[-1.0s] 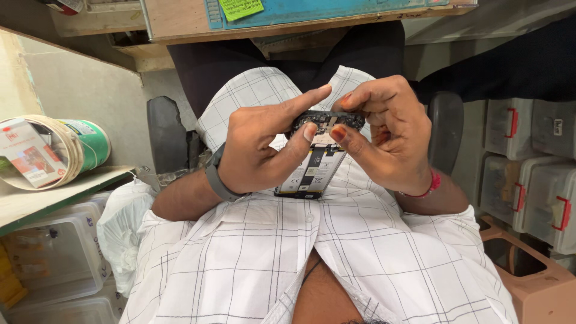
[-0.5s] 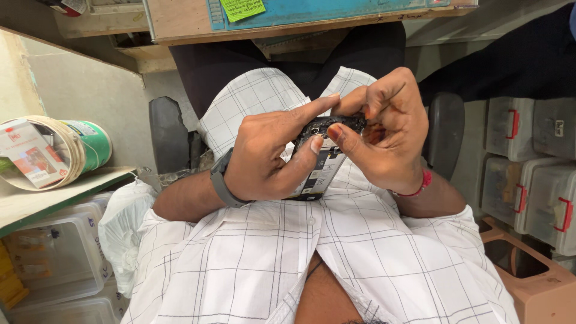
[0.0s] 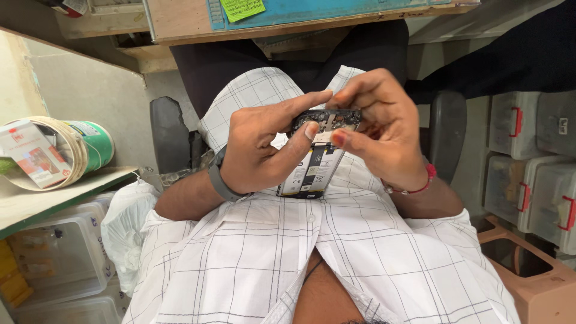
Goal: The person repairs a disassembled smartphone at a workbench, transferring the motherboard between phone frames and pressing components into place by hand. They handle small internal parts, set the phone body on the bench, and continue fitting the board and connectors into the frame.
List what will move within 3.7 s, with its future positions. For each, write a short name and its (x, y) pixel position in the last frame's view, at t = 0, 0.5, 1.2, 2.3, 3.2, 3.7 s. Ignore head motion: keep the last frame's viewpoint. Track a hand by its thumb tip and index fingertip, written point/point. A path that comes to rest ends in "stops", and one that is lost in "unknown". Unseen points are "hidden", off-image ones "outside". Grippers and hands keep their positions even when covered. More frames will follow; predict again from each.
disassembled smartphone with exposed battery: (317, 155) (314, 156) (316, 160) (317, 156) (331, 167) (331, 169)
left hand: (316, 128)/(323, 94) (317, 125)/(326, 84) (313, 134)/(323, 95) (317, 132)/(323, 90) (319, 167)/(321, 148) (326, 172)/(324, 157)
right hand: (336, 132)/(346, 97) (328, 124)/(333, 115) (331, 129)/(328, 117) (331, 115)/(368, 96) (326, 167)/(345, 148) (330, 154)/(348, 154)

